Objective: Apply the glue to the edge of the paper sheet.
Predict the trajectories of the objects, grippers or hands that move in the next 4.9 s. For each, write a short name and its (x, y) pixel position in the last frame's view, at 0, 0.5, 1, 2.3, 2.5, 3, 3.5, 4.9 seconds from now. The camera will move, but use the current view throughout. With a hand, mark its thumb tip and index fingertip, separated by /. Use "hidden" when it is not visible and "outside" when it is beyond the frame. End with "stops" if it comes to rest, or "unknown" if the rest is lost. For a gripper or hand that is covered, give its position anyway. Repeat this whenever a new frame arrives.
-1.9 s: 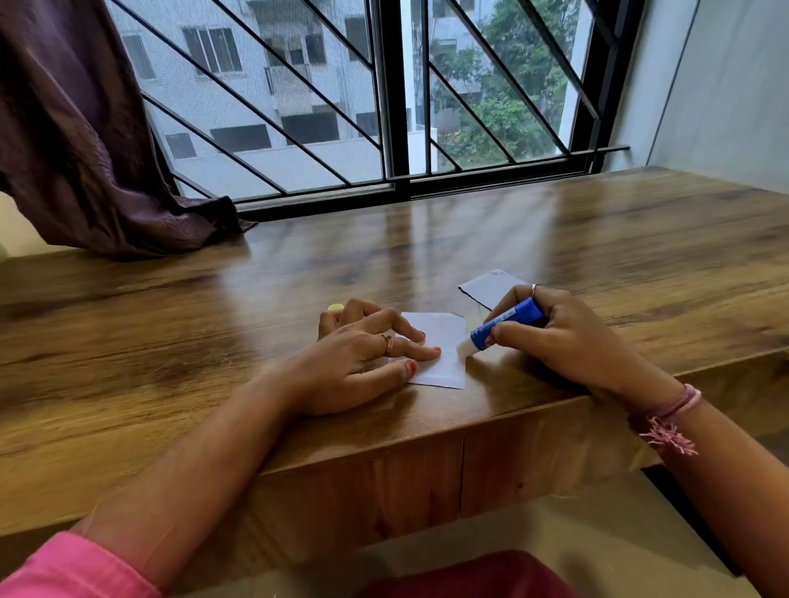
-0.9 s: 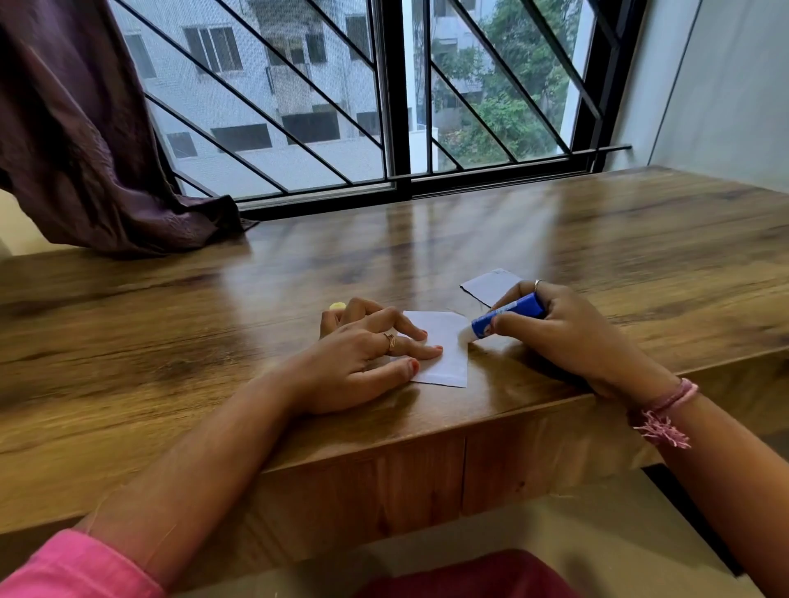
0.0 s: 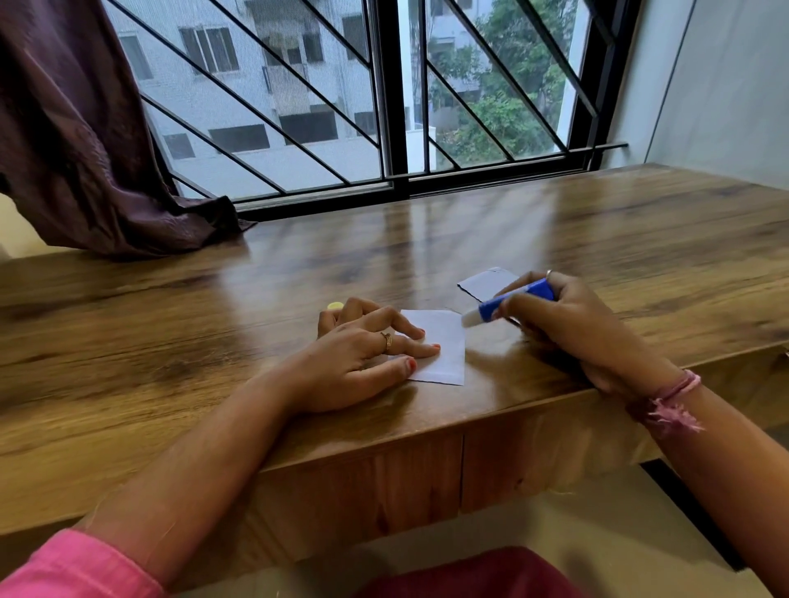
blue glue stick: (508, 302) (490, 294) (492, 302) (489, 290) (498, 290) (489, 289) (498, 298) (502, 275)
left hand: (414, 354)/(440, 342) (413, 354)/(440, 342) (412, 354)/(439, 343) (412, 355)/(439, 343) (413, 354)/(439, 342) (412, 357)/(439, 345) (413, 356)/(441, 345) (402, 342)/(437, 344)
right hand: (498, 304)/(499, 305) (482, 298)/(483, 302) (480, 305)/(484, 309) (474, 295)/(479, 293) (483, 293)/(491, 295) (474, 295)/(479, 292) (482, 308)/(489, 305) (495, 280)/(492, 273)

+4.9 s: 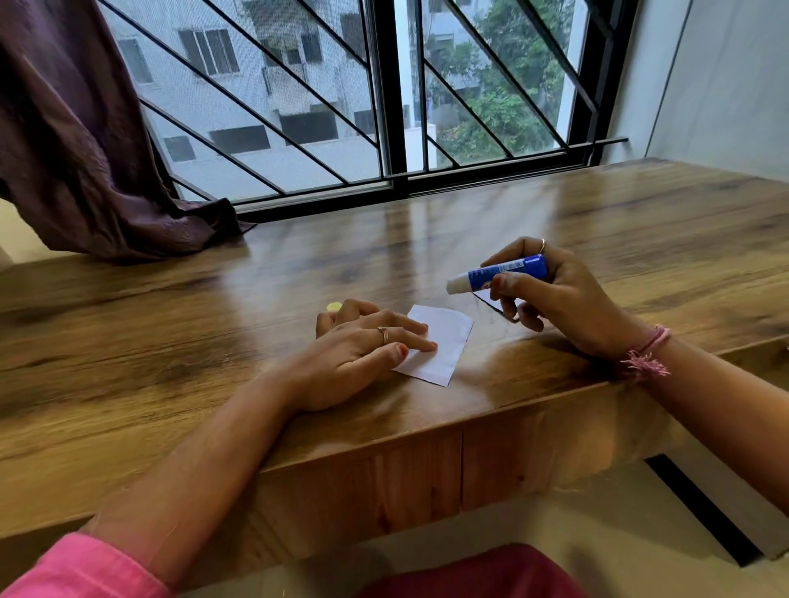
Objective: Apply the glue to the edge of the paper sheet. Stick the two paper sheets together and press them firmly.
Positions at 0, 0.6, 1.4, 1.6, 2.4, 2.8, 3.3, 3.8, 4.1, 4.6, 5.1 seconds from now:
blue glue stick: (499, 274) (492, 279) (396, 255) (365, 257) (354, 277) stops
white paper sheet with clipped corner: (433, 344) (429, 342) (429, 342) (429, 342) (429, 342) (429, 342) (429, 342) (431, 343) (434, 341) (451, 339) (455, 339)
white rectangular paper sheet: (496, 301) (496, 301) (496, 301) (496, 301) (496, 301) (496, 301) (500, 287) (504, 287) (513, 284) (522, 274) (528, 257)
left hand: (401, 341)/(435, 343) (379, 311)/(397, 286) (290, 278)/(294, 267) (290, 276)/(291, 265) (291, 278)/(291, 266) (294, 280)/(283, 263) (301, 281)/(296, 259) (403, 338)/(424, 316) (413, 348)/(439, 329) (429, 355)/(451, 335) (437, 352)/(457, 334)
right hand: (492, 279)/(489, 271) (490, 284)/(488, 273) (400, 276)/(393, 252) (371, 274)/(367, 258) (372, 298)/(359, 272) (453, 277)/(440, 247) (496, 292)/(521, 265) (497, 296)/(521, 263) (499, 297)/(520, 255) (521, 280)/(534, 245) (532, 256)/(531, 247)

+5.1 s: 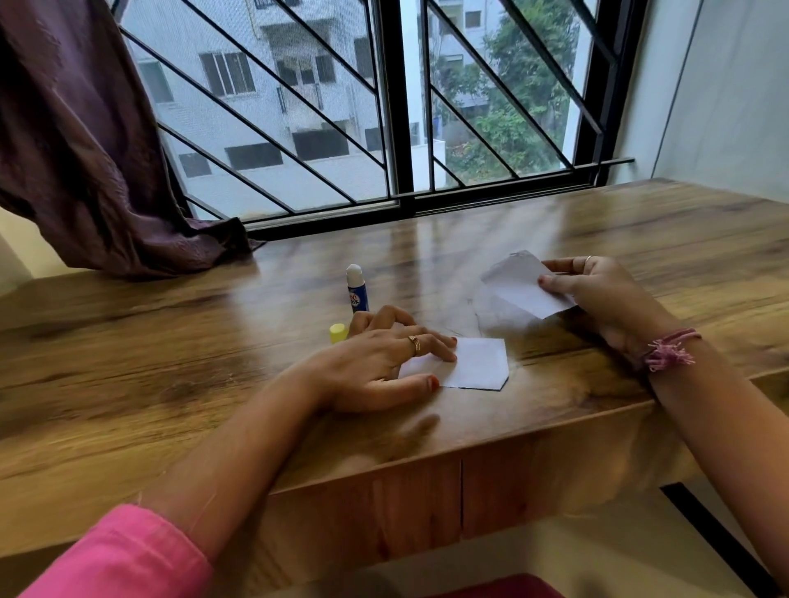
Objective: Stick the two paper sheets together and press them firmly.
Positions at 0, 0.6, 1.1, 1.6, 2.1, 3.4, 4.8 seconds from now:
white paper sheet with clipped corner: (456, 363) (444, 362) (452, 364) (471, 359) (461, 352) (466, 367) (466, 367)
white rectangular paper sheet: (528, 284) (522, 288) (522, 291) (522, 290) (503, 315) (478, 323) (453, 346)
left hand: (436, 378)/(457, 358) (417, 354)/(440, 351) (429, 368)/(452, 357) (443, 371)/(465, 354) (416, 342)/(451, 336) (392, 346)/(403, 347) (390, 362)/(411, 360)
right hand: (534, 280)/(534, 271) (530, 286)/(531, 276) (530, 288)/(529, 278) (527, 287)/(523, 278) (516, 307)/(505, 301) (489, 313)/(477, 300) (454, 332)/(446, 322)

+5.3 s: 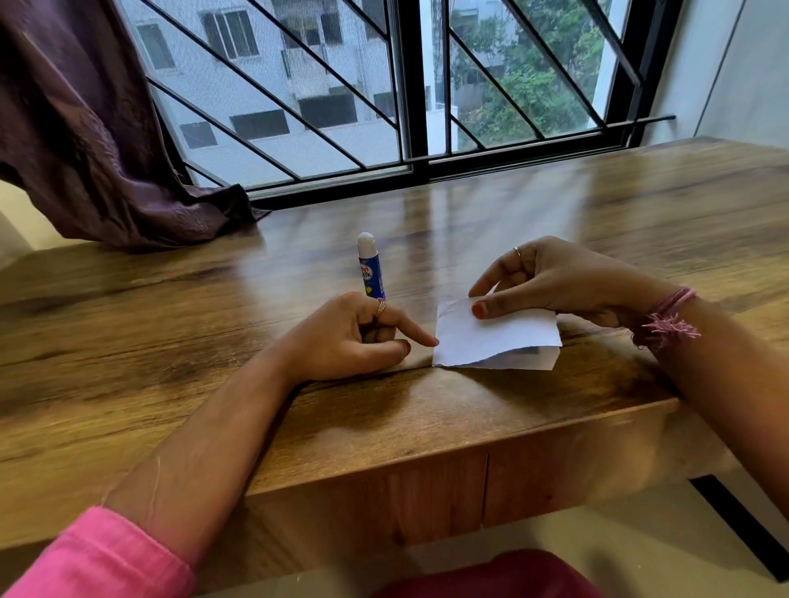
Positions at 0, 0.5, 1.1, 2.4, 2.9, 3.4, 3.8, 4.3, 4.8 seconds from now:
left hand: (406, 343)/(434, 340) (407, 347)/(437, 343) (408, 348)/(439, 347) (415, 352)/(442, 350) (412, 355)/(438, 351) (411, 354)/(438, 351) (413, 353)/(440, 351) (446, 345)/(424, 360) (448, 351)/(421, 358)
right hand: (482, 310)/(469, 296) (482, 310)/(468, 298) (482, 313)/(467, 300) (524, 304)/(505, 287) (512, 311)/(499, 299) (513, 311)/(503, 302) (510, 311)/(503, 303) (508, 315)/(505, 301) (509, 312)/(509, 295)

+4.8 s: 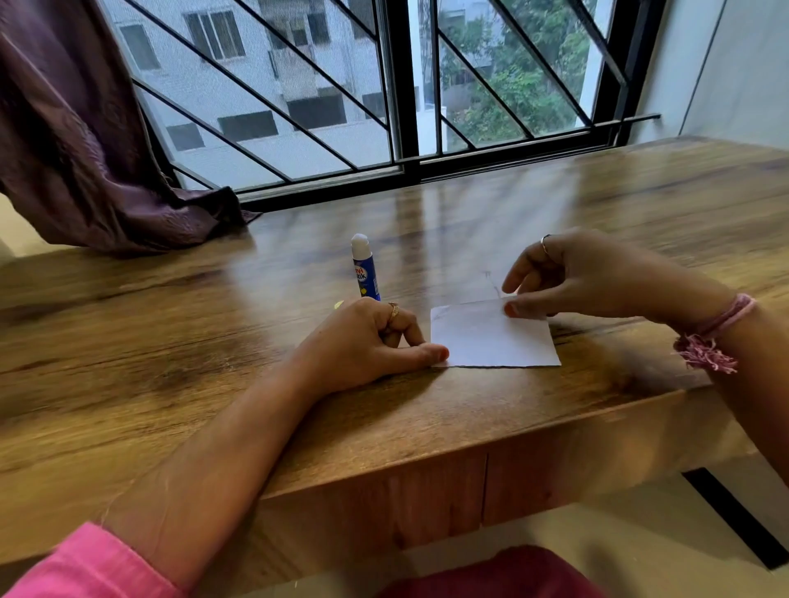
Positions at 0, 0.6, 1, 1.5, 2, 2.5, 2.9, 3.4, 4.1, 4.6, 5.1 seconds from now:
white rectangular paper sheet: (493, 335) (484, 337) (485, 338) (492, 337) (498, 338) (496, 341) (494, 339) (498, 338) (495, 338) (492, 340) (460, 341)
left hand: (445, 352)/(418, 359) (445, 353)/(421, 360) (445, 354)/(420, 361) (445, 353)/(420, 359) (440, 339)/(429, 348) (426, 321)/(434, 322) (477, 388)/(500, 362) (503, 419)/(526, 371) (504, 418)/(525, 373) (474, 358)/(472, 352) (451, 325)/(435, 341)
right hand: (505, 311)/(504, 294) (492, 331)/(456, 352) (508, 334)/(465, 357) (585, 344)/(539, 357) (578, 315)/(549, 302) (570, 320)/(526, 318) (579, 364)/(522, 340) (570, 394)/(498, 375) (626, 325)/(551, 312) (609, 344)/(539, 328) (557, 382)/(483, 375)

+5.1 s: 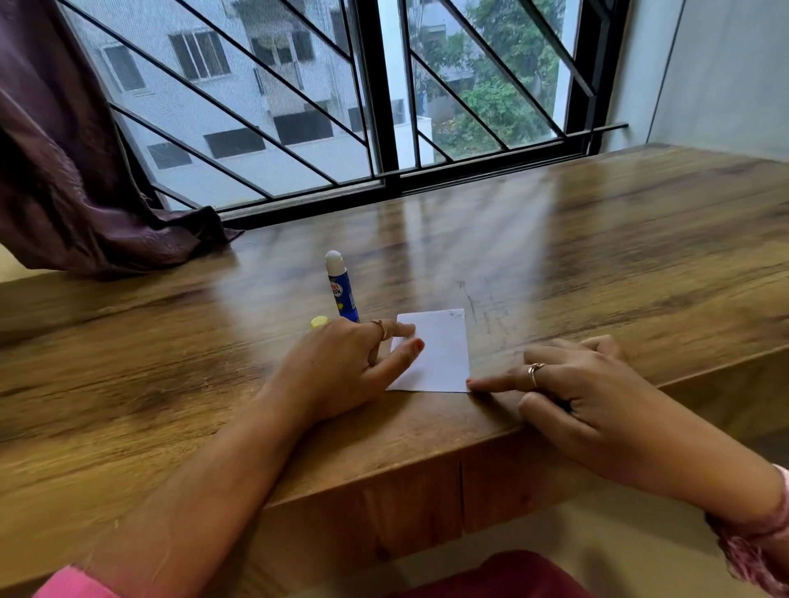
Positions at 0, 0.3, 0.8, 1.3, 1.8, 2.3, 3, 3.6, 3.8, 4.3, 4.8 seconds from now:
white rectangular paper sheet: (430, 351) (430, 352) (430, 349) (430, 350) (430, 350) (429, 352) (424, 356) (425, 372) (434, 372) (430, 365) (431, 360)
left hand: (422, 336)/(410, 352) (430, 370)/(441, 354) (444, 398)/(469, 375) (446, 401)/(468, 375) (441, 403)/(467, 376) (406, 341)/(406, 340) (424, 363)/(404, 326) (432, 374)/(424, 334) (430, 375)/(438, 334) (410, 352)/(439, 312) (444, 413)/(466, 373)
right hand: (516, 388)/(452, 384) (515, 352)/(457, 345) (494, 355)/(443, 369) (490, 327)/(442, 342) (501, 285)/(452, 294) (502, 291)/(458, 308) (502, 300)/(457, 315) (512, 299)/(483, 331) (505, 313)/(470, 333) (515, 346)/(468, 354) (512, 371)/(453, 371)

